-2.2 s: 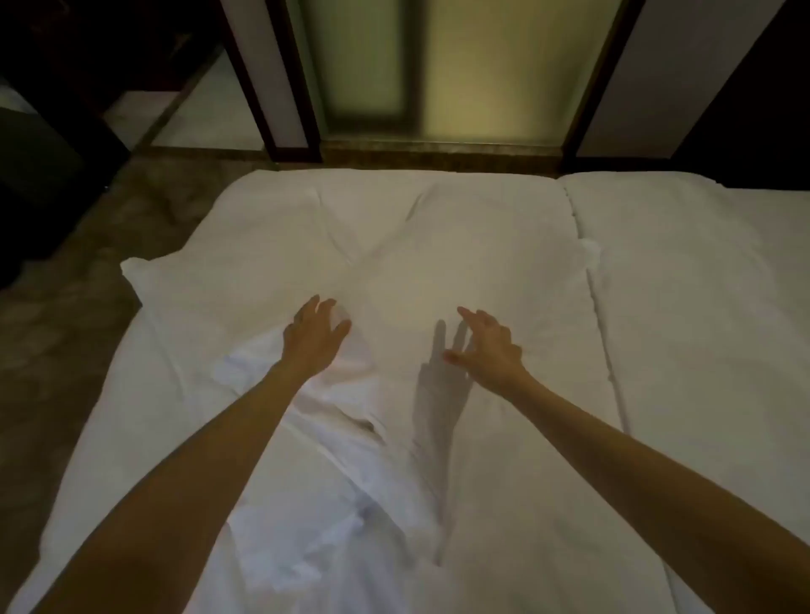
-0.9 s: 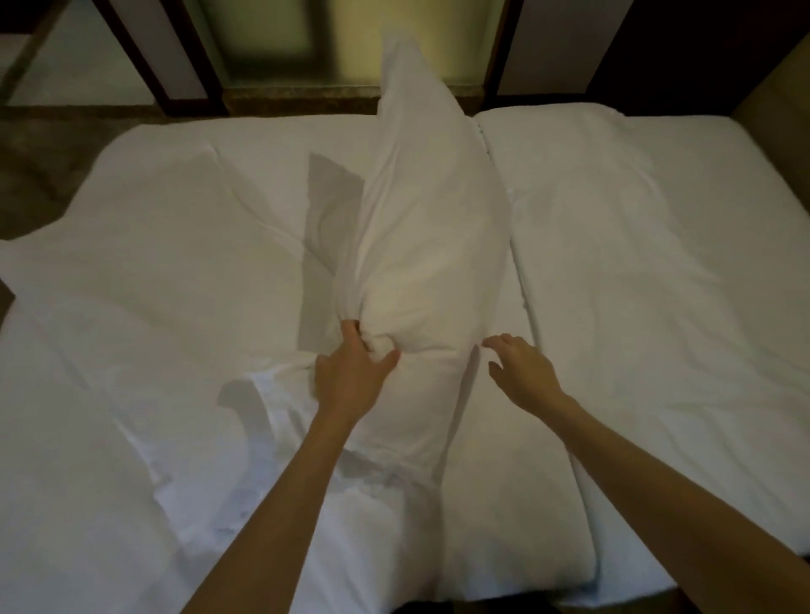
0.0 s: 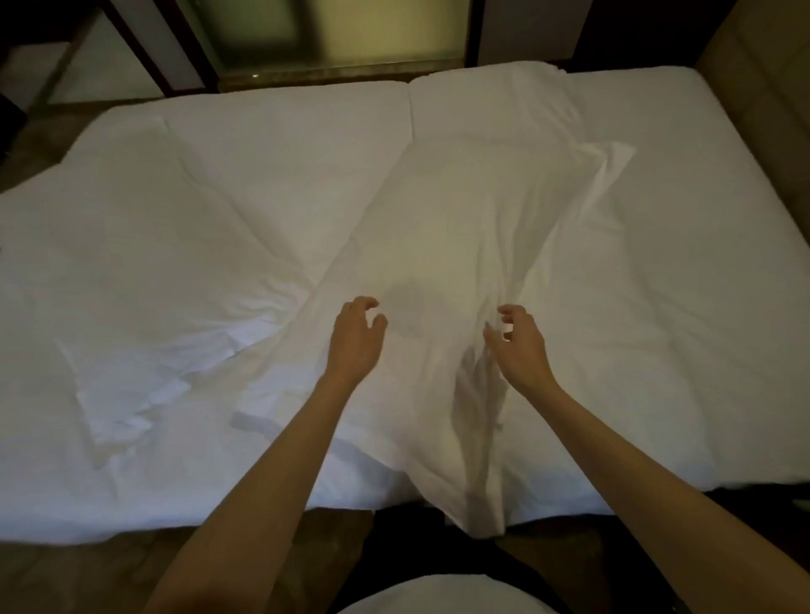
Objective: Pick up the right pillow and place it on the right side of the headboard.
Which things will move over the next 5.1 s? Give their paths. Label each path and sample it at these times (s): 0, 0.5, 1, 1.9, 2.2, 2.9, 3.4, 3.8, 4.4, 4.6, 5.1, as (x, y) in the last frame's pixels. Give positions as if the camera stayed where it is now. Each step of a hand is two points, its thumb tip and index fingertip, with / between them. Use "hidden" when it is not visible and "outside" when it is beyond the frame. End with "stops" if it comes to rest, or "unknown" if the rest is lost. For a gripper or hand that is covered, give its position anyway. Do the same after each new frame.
white pillow: (430, 310) (430, 271) (435, 271) (484, 341) (579, 379) (788, 281) outside outside outside outside (769, 73)
left hand: (379, 315)/(374, 303) (342, 239)/(325, 240) (355, 237)/(353, 262) (391, 308)/(404, 335) (487, 328)/(517, 363) (700, 191)/(740, 245) (775, 2)/(807, 51) outside outside outside/(763, 0) (699, 42)/(698, 47)
right hand: (486, 328)/(499, 309) (447, 272)/(502, 272) (449, 292)/(503, 287) (582, 361)/(562, 386) (696, 339)/(659, 359) outside outside outside outside outside outside

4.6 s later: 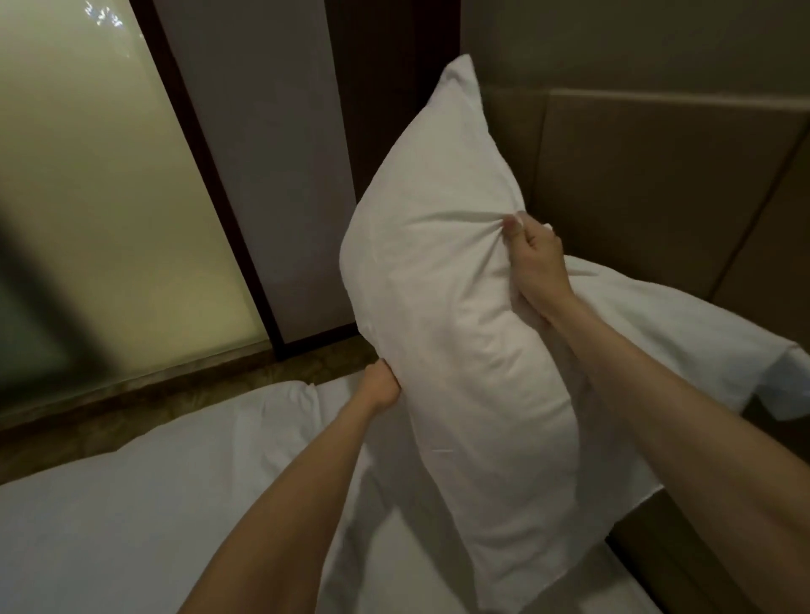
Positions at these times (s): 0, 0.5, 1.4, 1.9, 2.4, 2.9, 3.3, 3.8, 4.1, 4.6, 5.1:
white pillow: (494, 354) (475, 406) (485, 401) (497, 405) (512, 412) (511, 422) (503, 430) (514, 421) (507, 434) (501, 447) (501, 447)
left hand: (396, 368)/(410, 371) (374, 412)/(383, 407) (411, 434)/(428, 433) (413, 441)/(429, 440) (430, 465)/(446, 466) (452, 516)/(468, 512) (454, 586)/(472, 579) outside outside outside unknown
right hand: (510, 214)/(505, 247) (511, 388)/(539, 353) (570, 360)/(565, 363) (605, 388)/(618, 379) (648, 339)/(663, 348) (680, 485)/(690, 489) (581, 582)/(586, 581) outside outside outside unknown

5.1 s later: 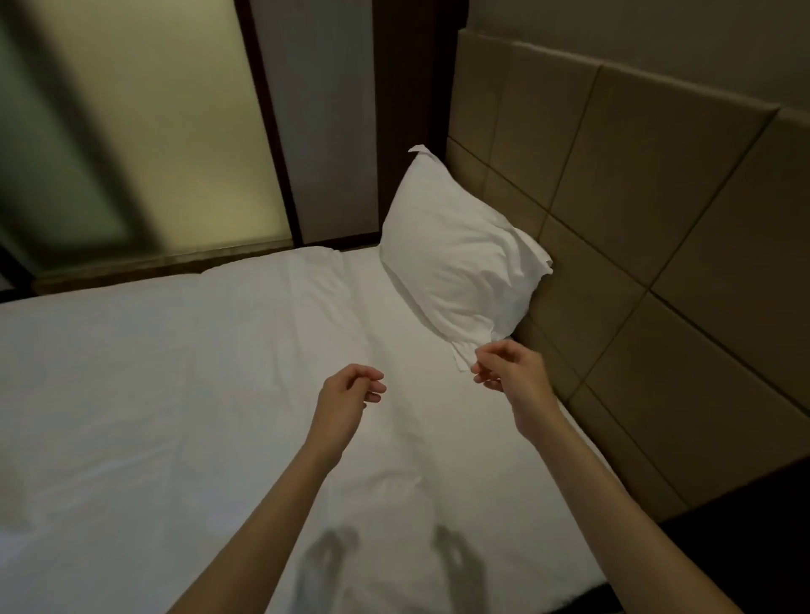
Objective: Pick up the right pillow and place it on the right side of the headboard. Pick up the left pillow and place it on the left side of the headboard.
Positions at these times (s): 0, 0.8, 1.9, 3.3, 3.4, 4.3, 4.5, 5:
left hand: (362, 383)/(383, 381) (45, 599)/(73, 584) outside outside outside outside outside outside
right hand: (476, 356)/(476, 359) (218, 505)/(210, 509) outside outside outside outside outside outside

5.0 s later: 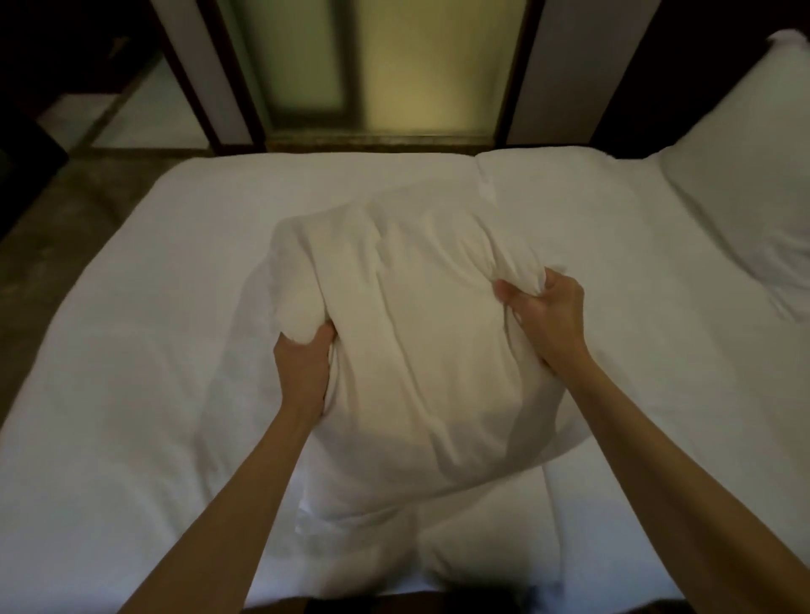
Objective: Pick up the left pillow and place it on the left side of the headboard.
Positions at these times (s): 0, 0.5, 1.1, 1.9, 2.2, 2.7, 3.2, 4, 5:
white pillow: (424, 348) (707, 373) (795, 380) outside outside outside outside outside outside
left hand: (336, 317)/(306, 302) (580, 303)/(543, 280) (679, 280)/(640, 265) outside outside outside outside outside outside
right hand: (499, 285)/(513, 301) outside outside outside outside outside outside outside outside

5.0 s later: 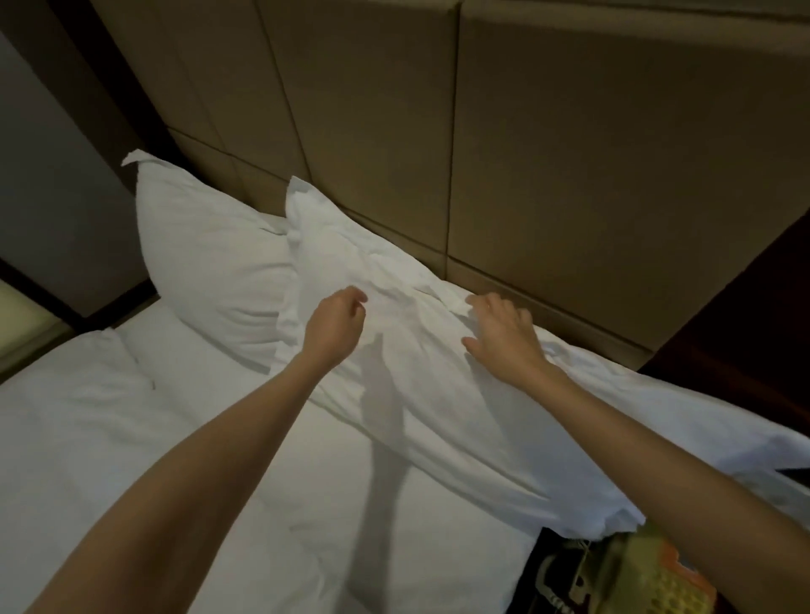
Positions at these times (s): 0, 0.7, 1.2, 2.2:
white pillow: (475, 386) (450, 381) (408, 353) (407, 345)
left hand: (354, 304)/(362, 297) (241, 389)/(255, 381) (249, 387)/(248, 379) (315, 371)/(302, 369)
right hand: (463, 335)/(468, 301) (401, 323)/(388, 294) (327, 329)/(313, 322) (316, 289)/(319, 270)

